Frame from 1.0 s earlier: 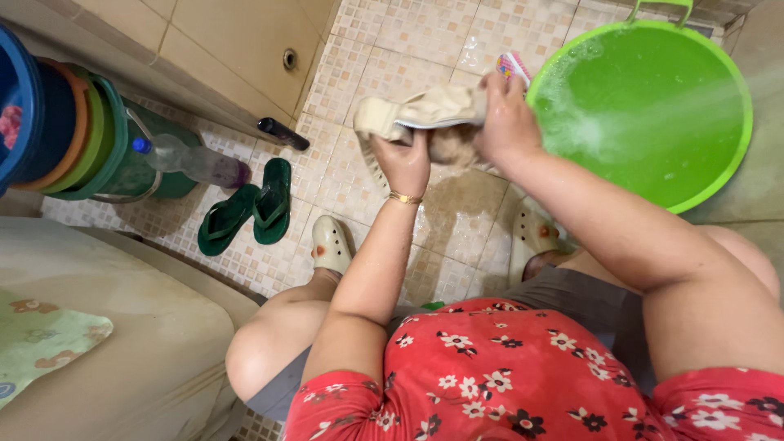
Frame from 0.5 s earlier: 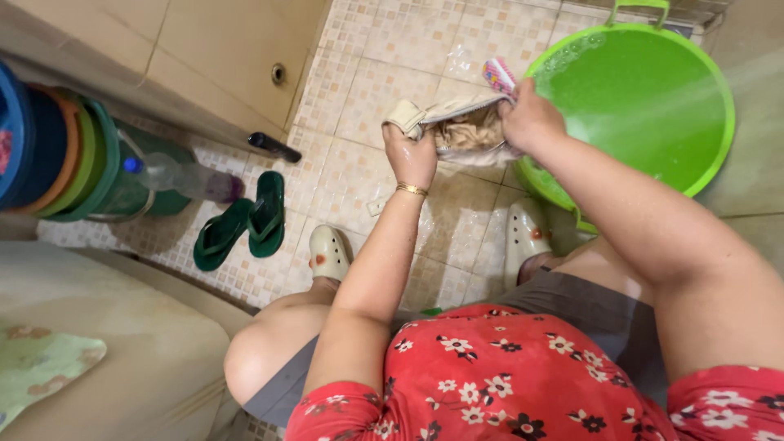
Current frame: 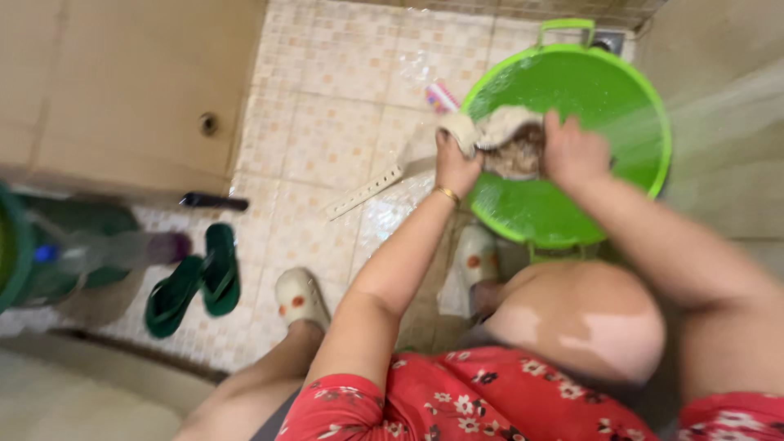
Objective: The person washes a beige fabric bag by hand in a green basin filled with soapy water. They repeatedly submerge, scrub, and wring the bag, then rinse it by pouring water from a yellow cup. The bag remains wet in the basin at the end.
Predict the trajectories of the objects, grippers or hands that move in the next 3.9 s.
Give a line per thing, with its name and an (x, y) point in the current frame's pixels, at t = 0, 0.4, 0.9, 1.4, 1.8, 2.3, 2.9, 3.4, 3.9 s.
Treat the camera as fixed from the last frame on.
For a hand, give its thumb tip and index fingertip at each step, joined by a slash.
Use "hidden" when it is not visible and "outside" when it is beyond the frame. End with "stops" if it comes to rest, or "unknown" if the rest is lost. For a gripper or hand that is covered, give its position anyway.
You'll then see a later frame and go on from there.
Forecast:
beige bag with strap: (512, 143) (527, 172) (567, 136) (548, 150) (556, 148) (535, 153) (539, 168) (549, 155) (575, 157)
left hand: (482, 152)/(467, 124) (496, 173)/(492, 161) (515, 127)/(517, 103) (519, 181)/(515, 163) (509, 132)/(497, 125) (518, 164)/(509, 151) (516, 155)/(531, 153) (516, 150)/(526, 139) (539, 171)/(550, 180)
right hand: (547, 150)/(554, 125) (532, 174)/(540, 167) (613, 138)/(618, 133) (543, 171)/(548, 153) (589, 151)/(596, 133) (540, 159)/(550, 148) (564, 149)/(551, 141) (585, 137)/(566, 132) (613, 144)/(598, 133)

